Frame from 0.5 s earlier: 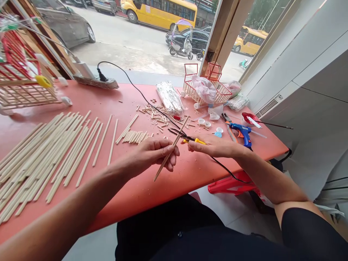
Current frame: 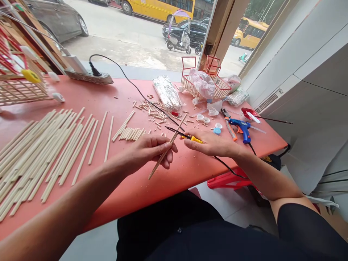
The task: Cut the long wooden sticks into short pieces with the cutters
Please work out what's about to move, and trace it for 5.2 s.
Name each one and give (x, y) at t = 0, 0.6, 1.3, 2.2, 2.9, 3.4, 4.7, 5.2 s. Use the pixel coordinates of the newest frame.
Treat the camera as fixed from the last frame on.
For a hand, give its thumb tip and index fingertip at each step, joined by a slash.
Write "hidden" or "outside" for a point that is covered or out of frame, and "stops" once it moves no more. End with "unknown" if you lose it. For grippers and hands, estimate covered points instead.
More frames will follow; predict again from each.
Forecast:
yellow-handled cutters: (188, 136) (187, 138) (186, 137) (179, 123) (183, 115) (182, 113) (183, 117) (185, 117)
long wooden stick: (167, 148) (166, 149) (165, 147) (162, 124) (161, 123) (161, 123) (166, 127) (167, 127)
left hand: (178, 145)/(177, 153) (177, 146)/(175, 154) (176, 146)/(174, 152) (171, 130)/(171, 135) (168, 125)/(171, 130) (169, 125)/(171, 131) (171, 127)/(175, 135) (171, 128)/(176, 137)
right hand: (180, 143)/(180, 142) (178, 145)/(185, 147) (175, 141)/(187, 146) (161, 133)/(178, 123) (167, 124)/(184, 123) (167, 124)/(188, 123) (173, 132)/(179, 112) (175, 131)/(180, 115)

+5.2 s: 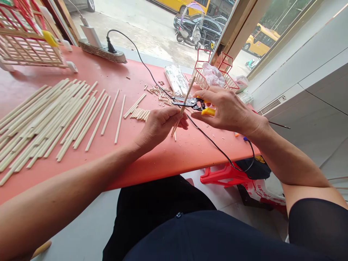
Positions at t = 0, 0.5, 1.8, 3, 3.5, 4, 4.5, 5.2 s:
yellow-handled cutters: (199, 104) (199, 108) (197, 112) (198, 117) (196, 121) (194, 126) (194, 125) (212, 102)
long wooden stick: (182, 111) (179, 122) (179, 123) (180, 128) (178, 134) (173, 143) (171, 142) (151, 138)
left hand: (186, 112)/(188, 122) (191, 114)/(187, 125) (186, 122)/(185, 127) (190, 128)/(186, 133) (190, 131)/(185, 136) (189, 134)/(184, 138) (187, 132)/(184, 137) (167, 131)/(173, 123)
right hand: (190, 116)/(193, 103) (187, 115)/(197, 117) (184, 116)/(200, 124) (188, 122)/(195, 126) (187, 126)/(197, 130) (183, 129)/(199, 134) (184, 128)/(201, 133) (202, 103)/(215, 116)

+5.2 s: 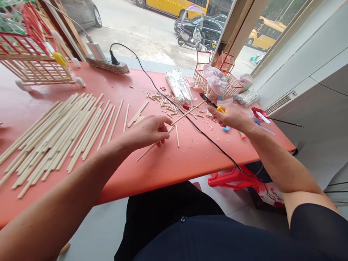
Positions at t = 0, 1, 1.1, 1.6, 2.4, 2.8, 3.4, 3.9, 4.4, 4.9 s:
yellow-handled cutters: (214, 105) (201, 102) (202, 102) (201, 106) (193, 120) stops
long wooden stick: (154, 145) hidden hidden hidden (177, 138) stops
cut wooden stick: (189, 112) (176, 109) (177, 109) (177, 114) (170, 129) (179, 115) (178, 118) (175, 124) stops
right hand: (204, 107)/(218, 119) (197, 100)/(200, 117) (197, 101)/(200, 119) (196, 106)/(200, 121) (182, 120)/(198, 126) (184, 120)/(193, 127) (185, 119)/(192, 125) (183, 119)/(192, 126) (183, 119)/(191, 127) (184, 118)/(184, 126)

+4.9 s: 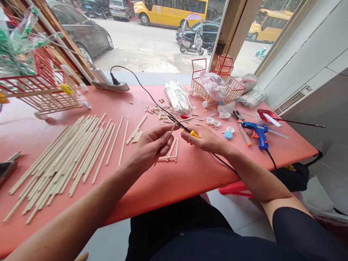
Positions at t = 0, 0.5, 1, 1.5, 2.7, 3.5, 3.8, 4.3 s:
yellow-handled cutters: (188, 130) (188, 130) (186, 129) (187, 131) (193, 120) (215, 105) (232, 98) (228, 99)
cut wooden stick: (165, 142) (165, 144) (164, 149) (164, 148) hidden (156, 153) (149, 152) (149, 152)
left hand: (178, 133)/(179, 128) (178, 133)/(179, 129) (180, 134)/(175, 130) (179, 135)/(176, 131) (166, 158)/(158, 161) (164, 141)/(160, 146) (162, 133)/(163, 136) (192, 122)/(192, 126)
right hand: (177, 133)/(181, 138) (178, 133)/(189, 135) (176, 132)/(187, 130) (175, 134)/(190, 137) (184, 119)/(191, 133) (219, 88)/(200, 105) (236, 79)/(210, 90) (242, 83)/(209, 91)

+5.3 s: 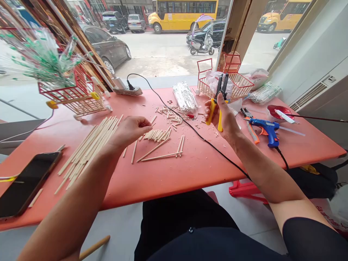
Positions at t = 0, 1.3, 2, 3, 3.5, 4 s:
yellow-handled cutters: (218, 102) (202, 116) (198, 117) (200, 117) (196, 122) (193, 127)
short wooden stick piece: hidden (192, 128) (189, 128) (184, 124) (184, 124) (182, 127)
left hand: (153, 129)/(150, 131) (199, 132)/(189, 135) (194, 130)/(191, 132) (191, 129)/(189, 119) (191, 126)/(186, 127) (188, 127)/(183, 129)
right hand: (221, 86)/(203, 100) (189, 116)/(192, 125) (188, 117)/(190, 129) (187, 122)/(193, 128) (185, 128)/(187, 133) (182, 135)/(190, 132)

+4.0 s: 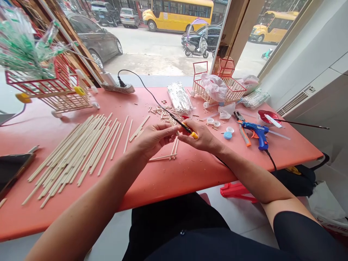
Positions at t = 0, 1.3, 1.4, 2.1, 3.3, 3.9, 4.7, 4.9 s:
yellow-handled cutters: (188, 129) (190, 123) (191, 122) (193, 124) (190, 131) stops
short wooden stick piece: (177, 128) (183, 137) (183, 138) (175, 121) (179, 128) (178, 129) stops
left hand: (183, 129)/(177, 131) (192, 135)/(186, 144) (192, 135)/(188, 141) (180, 126)/(178, 129) (184, 133)/(181, 137) (183, 134)/(178, 139) (182, 135)/(179, 137) (181, 132)/(178, 136)
right hand: (176, 136)/(185, 134) (181, 133)/(185, 132) (181, 132)/(186, 131) (183, 127)/(189, 131) (180, 136)/(183, 136) (180, 137)/(183, 137) (179, 135)/(191, 139) (178, 133)/(189, 137)

